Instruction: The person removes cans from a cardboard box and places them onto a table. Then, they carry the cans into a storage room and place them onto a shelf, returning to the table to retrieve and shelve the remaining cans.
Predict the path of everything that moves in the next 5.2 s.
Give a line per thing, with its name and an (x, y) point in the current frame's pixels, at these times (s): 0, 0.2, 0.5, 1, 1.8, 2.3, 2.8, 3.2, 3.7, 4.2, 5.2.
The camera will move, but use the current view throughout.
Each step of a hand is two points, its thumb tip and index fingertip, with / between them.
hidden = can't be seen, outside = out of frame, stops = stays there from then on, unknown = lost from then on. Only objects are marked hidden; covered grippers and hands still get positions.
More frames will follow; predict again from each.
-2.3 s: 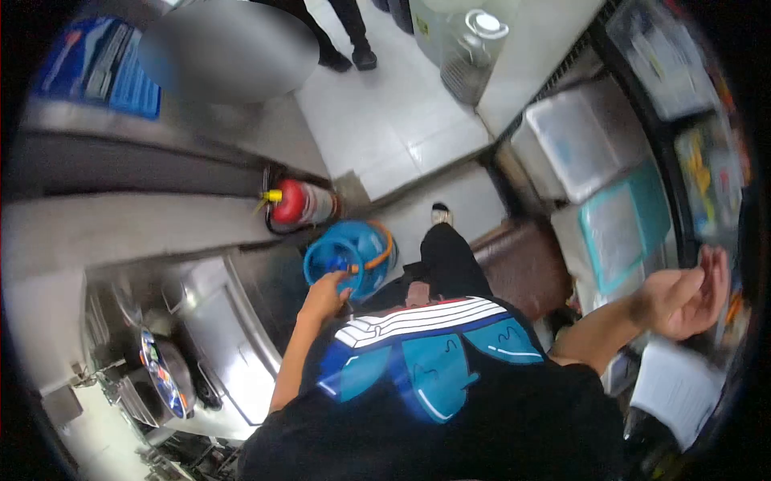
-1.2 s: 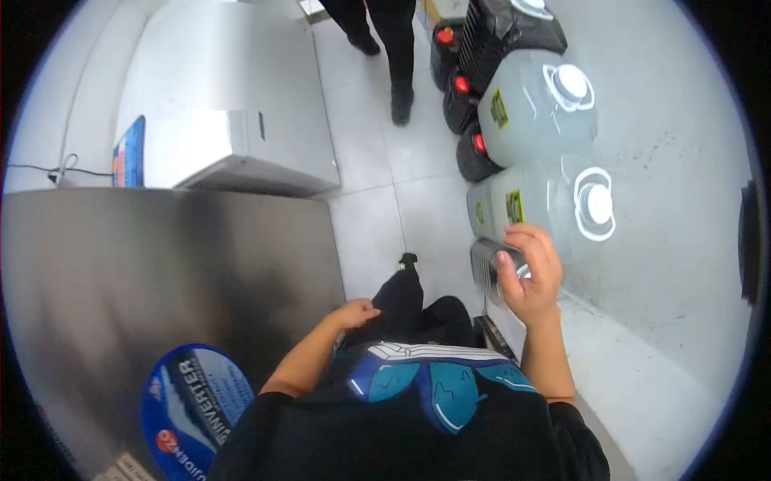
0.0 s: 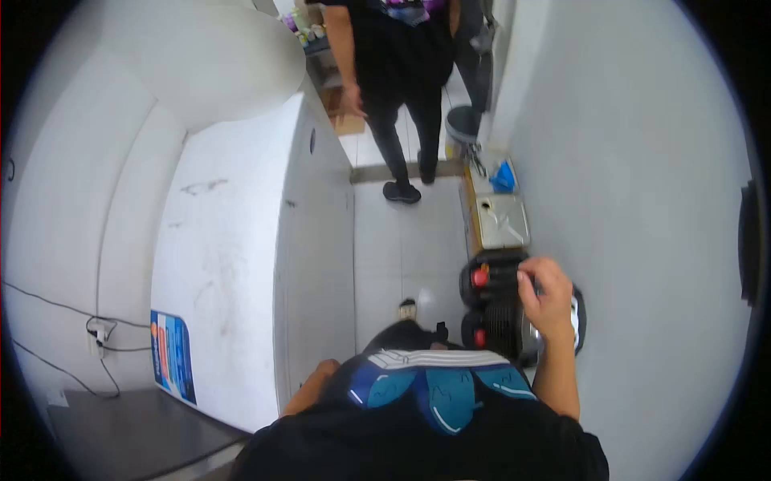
left hand: (340, 364)/(337, 366) (331, 292)/(328, 293) (360, 193)/(356, 195) (343, 194)/(339, 203) (361, 88)/(357, 92) (354, 95)/(350, 101) (364, 70)/(361, 74) (357, 69)/(354, 73) (389, 57)/(388, 63) (388, 61)/(388, 66) (381, 28)/(378, 33)
right hand: (520, 281)/(523, 277) (503, 196)/(504, 190) (501, 110)/(501, 106) (443, 29)/(442, 25) outside outside outside outside outside outside outside

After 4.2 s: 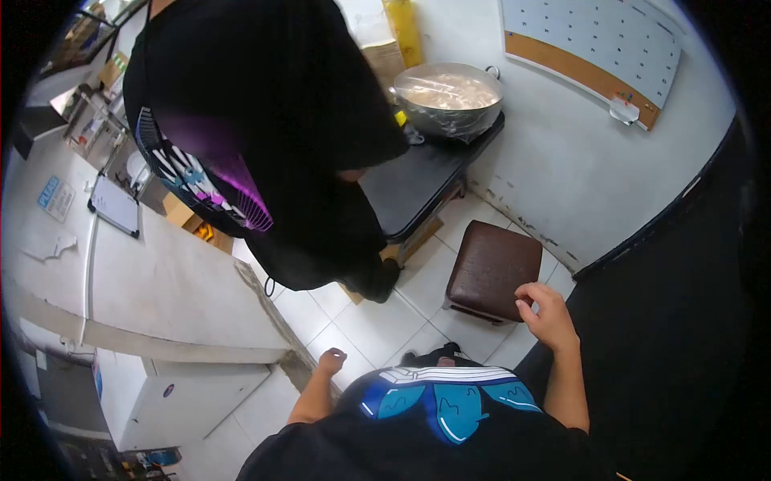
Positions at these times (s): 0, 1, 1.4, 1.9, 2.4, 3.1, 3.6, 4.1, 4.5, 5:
blue and yellow milk can: hidden (366, 135) (366, 135) (363, 130) (370, 151) (369, 188) (370, 187) (365, 163) (360, 193) (306, 371)
blue and yellow milk can: hidden (369, 122) (369, 122) (369, 122) (368, 134) (372, 138) (372, 138) (368, 134) (350, 158) hidden
blue and yellow milk can: hidden (350, 131) (350, 131) (350, 131) (350, 131) (348, 131) (375, 130) (392, 156) (375, 166) (306, 339)
left hand: (347, 354)/(343, 357) (358, 320)/(357, 314) (366, 258)/(366, 250) (378, 174)/(370, 163) (378, 146)/(360, 132) (383, 179)/(355, 172) (380, 181)/(364, 169) (354, 144)/(363, 151) (355, 182)/(354, 182) (288, 374)/(294, 362)
right hand: (523, 303)/(523, 294) (434, 277)/(432, 265) (418, 203)/(414, 191) (371, 128)/(369, 117) (367, 140)/(369, 129) (349, 137)/(354, 119) (370, 130)/(376, 122) (398, 153)/(381, 148) (374, 157)/(362, 164) (295, 339)/(294, 344)

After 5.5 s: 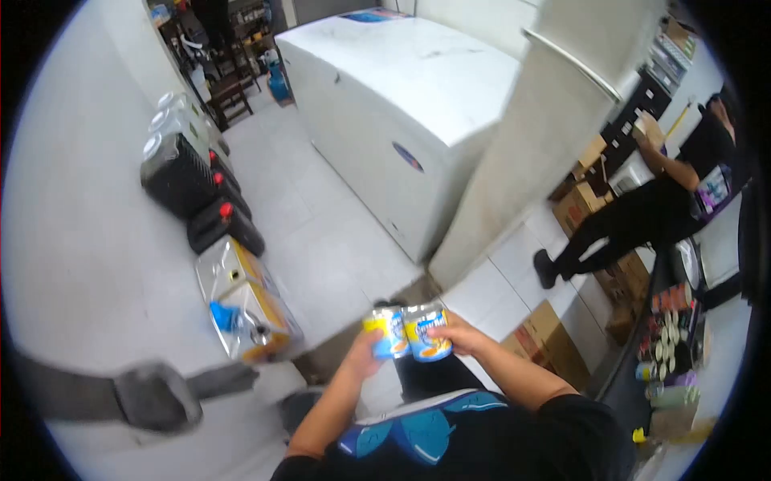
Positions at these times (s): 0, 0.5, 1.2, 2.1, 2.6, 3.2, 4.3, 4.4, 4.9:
blue and yellow milk can: (385, 333) (277, 220) (213, 85) (203, 56) (212, 40) (193, 53) (221, 38) (221, 41) (211, 49)
blue and yellow milk can: hidden hidden hidden (210, 42) (218, 32) (199, 45) (226, 32) (227, 35) (214, 43)
blue and yellow milk can: (426, 332) (311, 188) (239, 76) (217, 43) (224, 32) (203, 44) (229, 32) (230, 36) (218, 43)
left hand: (380, 332)/(395, 320) (267, 214)/(284, 216) (208, 80)/(222, 85) (199, 52)/(206, 59) (210, 37)/(215, 43) (190, 49)/(195, 57) (218, 36)/(222, 41) (219, 39)/(223, 44) (210, 46)/(212, 51)
right hand: (426, 333)/(416, 317) (305, 182)/(303, 189) (238, 70)/(240, 78) (216, 40)/(217, 46) (224, 30)/(225, 35) (201, 41)/(204, 47) (228, 30)/(230, 34) (228, 34)/(230, 38) (217, 41)/(218, 45)

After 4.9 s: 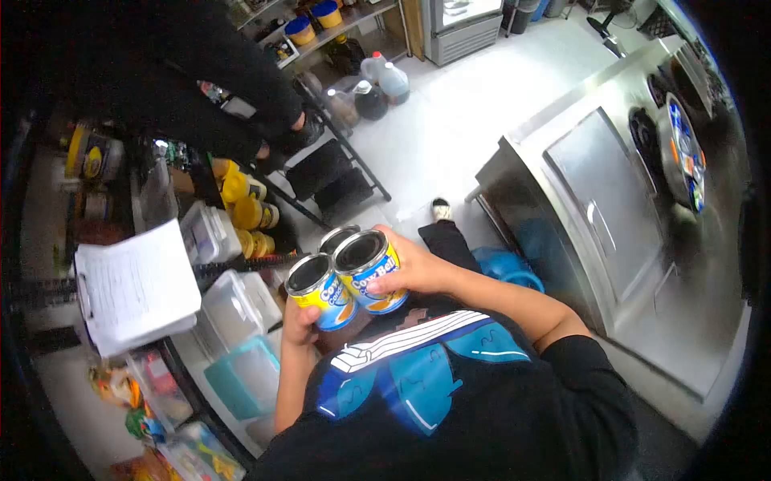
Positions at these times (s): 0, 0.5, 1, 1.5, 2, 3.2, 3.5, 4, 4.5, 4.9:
blue and yellow milk can: (320, 292) (401, 94) (489, 27) outside outside hidden hidden hidden hidden hidden
blue and yellow milk can: (339, 240) (424, 75) (508, 31) outside outside hidden hidden hidden hidden hidden
blue and yellow milk can: (371, 272) (448, 93) (521, 50) outside outside hidden hidden hidden hidden hidden
left hand: (318, 309)/(326, 267) (402, 88)/(406, 95) (492, 21)/(496, 34) outside outside outside (444, 111)/(432, 134) (497, 126)/(496, 147) (567, 246)/(565, 261) (516, 405)/(515, 409)
right hand: (367, 289)/(360, 241) (449, 88)/(440, 88) (523, 42)/(516, 51) outside outside unknown

